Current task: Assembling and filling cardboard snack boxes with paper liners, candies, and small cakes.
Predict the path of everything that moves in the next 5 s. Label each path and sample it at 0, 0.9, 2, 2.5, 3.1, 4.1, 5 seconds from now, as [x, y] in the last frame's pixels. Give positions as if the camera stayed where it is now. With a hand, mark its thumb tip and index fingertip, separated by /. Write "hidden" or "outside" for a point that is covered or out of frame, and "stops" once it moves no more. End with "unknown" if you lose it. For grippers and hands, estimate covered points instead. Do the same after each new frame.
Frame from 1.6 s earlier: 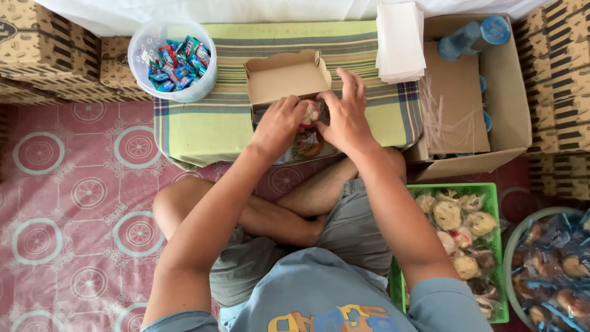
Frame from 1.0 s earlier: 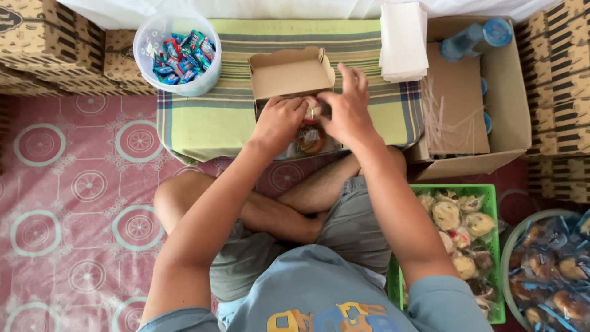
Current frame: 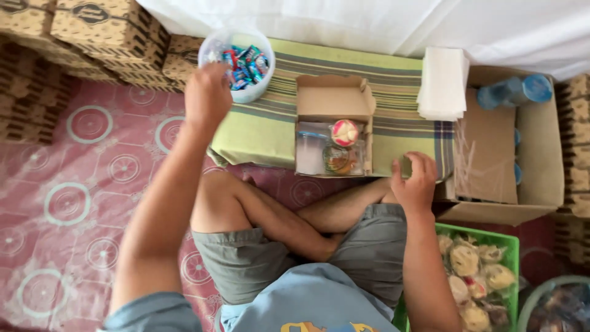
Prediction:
blue-green wrapped candy: hidden hidden [333, 221] [335, 235] [335, 227] [349, 165] hidden
left hand: [225, 81]/[229, 69] [217, 60]/[221, 53] [332, 232]/[330, 225] [331, 245]/[330, 243] [338, 234]/[338, 228] [345, 163]/[350, 160] [343, 161]/[338, 165]
right hand: [394, 160]/[403, 156] [401, 163]/[408, 156] [343, 230]/[345, 225] [345, 241]/[344, 237] [343, 234]/[345, 228] [362, 169]/[361, 160] [358, 172]/[360, 168]

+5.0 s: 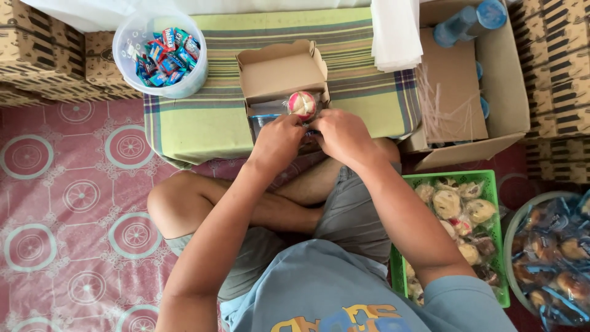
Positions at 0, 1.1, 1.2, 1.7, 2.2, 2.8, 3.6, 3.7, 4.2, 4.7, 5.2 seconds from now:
patterned cardboard snack box: [284, 97] [285, 94] [285, 94] [288, 97] [293, 120] stops
left hand: [300, 130]/[297, 135] [246, 71]/[240, 70] [248, 69]/[244, 66] [226, 53]/[224, 39] [244, 111]/[246, 86] [275, 160]/[266, 126] [283, 149]/[268, 118] [284, 149]/[268, 116] [285, 156]/[274, 128] [298, 153]/[284, 127] [308, 148]/[298, 126]
right hand: [318, 137]/[319, 133] [312, 64]/[319, 53] [315, 64]/[319, 52] [335, 37]/[328, 34] [344, 99]/[335, 74] [341, 151]/[332, 124] [344, 129]/[338, 124] [344, 129]/[340, 122] [346, 144]/[341, 139] [337, 144]/[351, 119] [335, 146]/[354, 122]

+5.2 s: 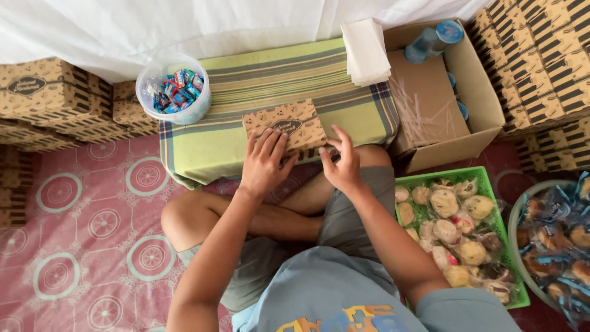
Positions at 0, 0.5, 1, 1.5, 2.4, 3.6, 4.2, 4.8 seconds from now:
patterned cardboard snack box: [285, 129] [287, 129] [282, 129] [282, 127] [282, 127] [283, 127] [279, 132] [218, 179]
left hand: [298, 153]/[286, 132] [299, 156]/[291, 135] [287, 156]/[271, 138] [269, 161]/[244, 161] [277, 138]/[256, 119] [290, 157]/[253, 103] [251, 133]/[236, 114] [237, 200]/[212, 199]
right hand: [321, 147]/[334, 124] [324, 153]/[338, 127] [318, 152]/[324, 131] [294, 151]/[287, 137] [289, 158]/[285, 143] [301, 157]/[296, 94] [303, 121]/[311, 96] [241, 166]/[248, 138]

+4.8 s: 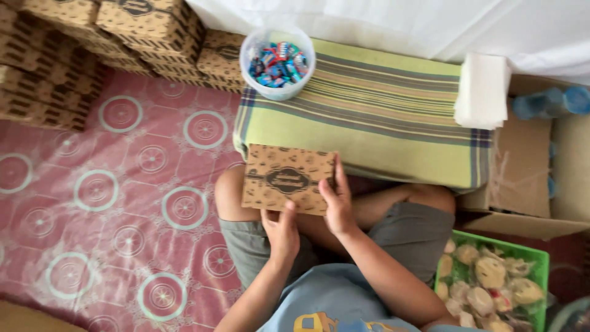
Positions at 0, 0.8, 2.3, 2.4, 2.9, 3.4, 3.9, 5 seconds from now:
patterned cardboard snack box: [288, 180] [199, 50] outside outside [197, 10] [196, 18] [195, 20] hidden
left hand: [295, 204]/[270, 192] [215, 98]/[214, 97] [206, 54]/[229, 53] [195, 69]/[222, 66] [203, 87]/[236, 85] [216, 86]/[236, 85] [216, 87]/[235, 85] unknown
right hand: [319, 181]/[335, 154] [405, 247]/[426, 233] [399, 236]/[416, 228] [400, 236]/[417, 228] [401, 236]/[419, 227] [402, 235]/[420, 227] [403, 238]/[420, 226] [441, 201]/[467, 190]

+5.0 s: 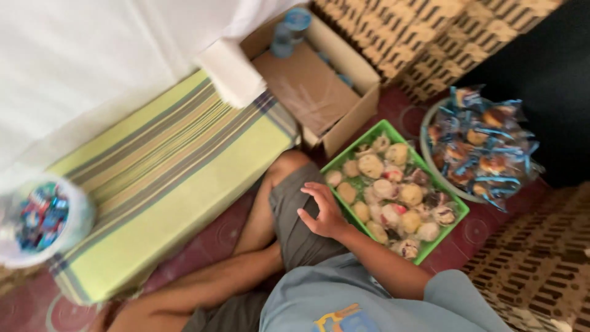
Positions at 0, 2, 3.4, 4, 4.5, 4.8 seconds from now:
patterned cardboard snack box: hidden [421, 47] [376, 58] [224, 185] [226, 199] [218, 200]
right hand: [299, 210]/[301, 189] [410, 72]/[445, 39] [359, 105]/[379, 77] [242, 225]/[242, 182] [256, 184]/[256, 166] [257, 204]/[255, 180]

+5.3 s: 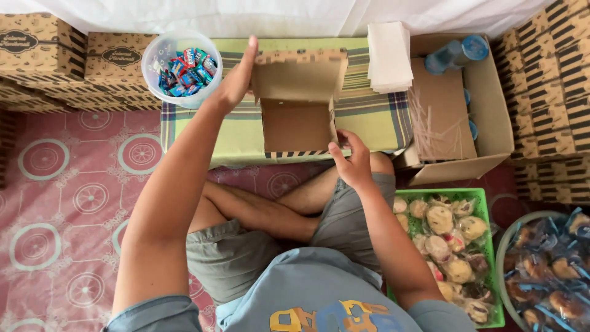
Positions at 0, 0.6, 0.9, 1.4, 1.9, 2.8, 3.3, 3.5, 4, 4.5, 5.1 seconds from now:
left hand: [250, 45]/[267, 63] [240, 50]/[263, 72] [246, 88]/[253, 89] [255, 86]/[260, 89] [282, 104]/[279, 92] [262, 77]/[263, 80] [275, 71]/[264, 56] [264, 59]/[260, 49] [276, 104]/[245, 72] [304, 157]/[299, 149] [302, 159]/[298, 148]
right hand: [331, 146]/[337, 131] [335, 142]/[342, 124] [348, 87]/[343, 84] [324, 92]/[330, 85] [319, 103]/[317, 90] [345, 76]/[341, 77] [344, 77]/[349, 59] [348, 66]/[351, 68] [369, 88]/[375, 70] [381, 85]/[394, 69] [399, 71]/[399, 71]

